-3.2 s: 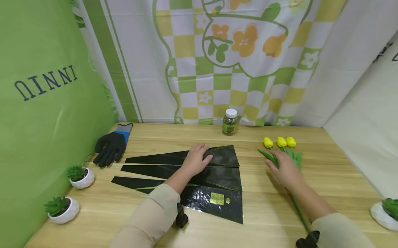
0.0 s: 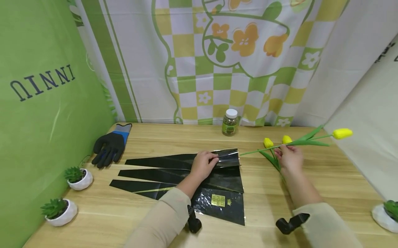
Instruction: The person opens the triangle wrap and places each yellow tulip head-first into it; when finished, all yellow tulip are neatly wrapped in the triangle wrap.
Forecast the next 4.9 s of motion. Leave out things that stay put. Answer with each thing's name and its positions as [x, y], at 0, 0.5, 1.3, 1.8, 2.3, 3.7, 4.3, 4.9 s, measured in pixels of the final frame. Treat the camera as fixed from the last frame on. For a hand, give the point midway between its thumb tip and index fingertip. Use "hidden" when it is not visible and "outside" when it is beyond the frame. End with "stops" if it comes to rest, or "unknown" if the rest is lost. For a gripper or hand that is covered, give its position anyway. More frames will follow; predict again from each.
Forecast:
yellow tulip with green stem: [297, 143] [266, 148] [249, 151] [248, 150] [248, 150] [229, 155] stops
right hand: [283, 145] [256, 149] [241, 153] [247, 150] [268, 143] [254, 149] [256, 147] [266, 144]

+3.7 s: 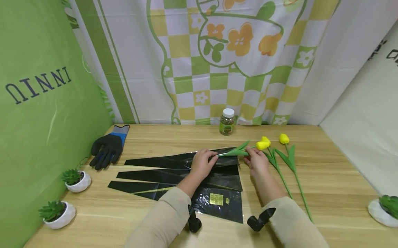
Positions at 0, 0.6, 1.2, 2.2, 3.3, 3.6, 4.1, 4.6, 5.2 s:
yellow tulip with green stem: [226, 154] [226, 154] [226, 153] [214, 157] [198, 159] [195, 160] [192, 160] stops
right hand: [251, 147] [254, 146] [263, 142] [251, 149] [239, 153] [236, 154] [233, 154] [240, 153] [274, 159]

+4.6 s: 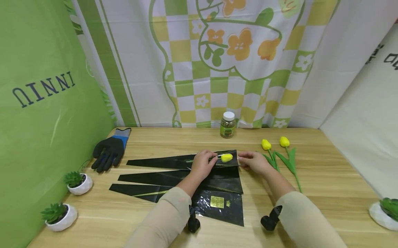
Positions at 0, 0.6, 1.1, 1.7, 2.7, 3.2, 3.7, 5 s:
yellow tulip with green stem: [295, 174] [295, 174] [295, 174] [296, 175] [296, 163] [290, 158] stops
left hand: [220, 156] [221, 154] [219, 154] [219, 153] [224, 165] [227, 176] stops
right hand: [241, 156] [274, 162] [295, 171] [297, 176] [293, 165] [286, 159] stops

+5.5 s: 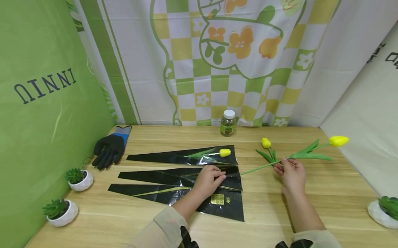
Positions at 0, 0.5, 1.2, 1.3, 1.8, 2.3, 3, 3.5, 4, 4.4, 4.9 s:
yellow tulip with green stem: [290, 157] [290, 157] [269, 163] [266, 164] [254, 168] [249, 168] [249, 169] [250, 169] [240, 170] [230, 172] [230, 172]
right hand: [286, 157] [286, 157] [266, 163] [262, 165] [248, 169] [243, 170] [261, 163] [272, 161] [262, 164] [254, 165] [258, 163]

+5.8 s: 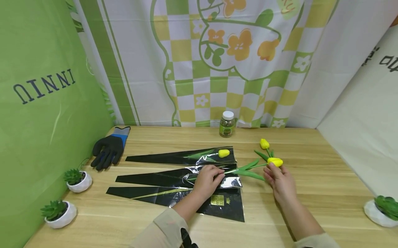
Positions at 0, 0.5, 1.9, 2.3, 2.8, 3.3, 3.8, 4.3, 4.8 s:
yellow tulip with green stem: [231, 172] [226, 172] [200, 178] [194, 178] [190, 176] [189, 176] [189, 173] [187, 169] [185, 167]
black triangular flower wrap: [188, 177] [188, 177] [188, 177] [188, 177] [189, 176] [188, 176] [188, 173] [187, 169] [186, 167]
left hand: [227, 173] [227, 172] [228, 172] [228, 171] [228, 170] [228, 170] [226, 167] [224, 163] [222, 161]
right hand: [273, 161] [270, 162] [245, 172] [240, 172] [235, 171] [235, 171] [258, 169] [277, 171] [280, 177]

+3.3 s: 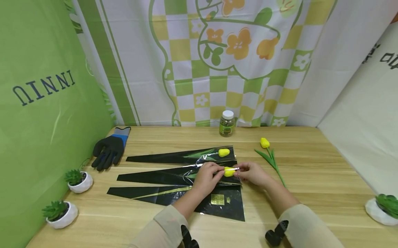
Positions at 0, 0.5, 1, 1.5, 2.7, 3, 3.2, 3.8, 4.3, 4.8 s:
yellow tulip with green stem: [190, 176] [189, 173] [187, 168] stops
yellow tulip with green stem: [278, 172] [278, 172] [278, 172] [279, 173] [280, 166] [282, 165] [284, 165] [285, 165] [287, 166] [279, 170]
black triangular flower wrap: [188, 176] [189, 173] [187, 168] stops
left hand: [228, 169] [226, 166] [224, 162] [222, 160] [229, 178] [234, 189] [235, 193] [233, 190] [233, 186] [232, 185]
right hand: [235, 170] [258, 168] [277, 171] [280, 176] [278, 168] [279, 166] [281, 165] [282, 166] [285, 166] [273, 171]

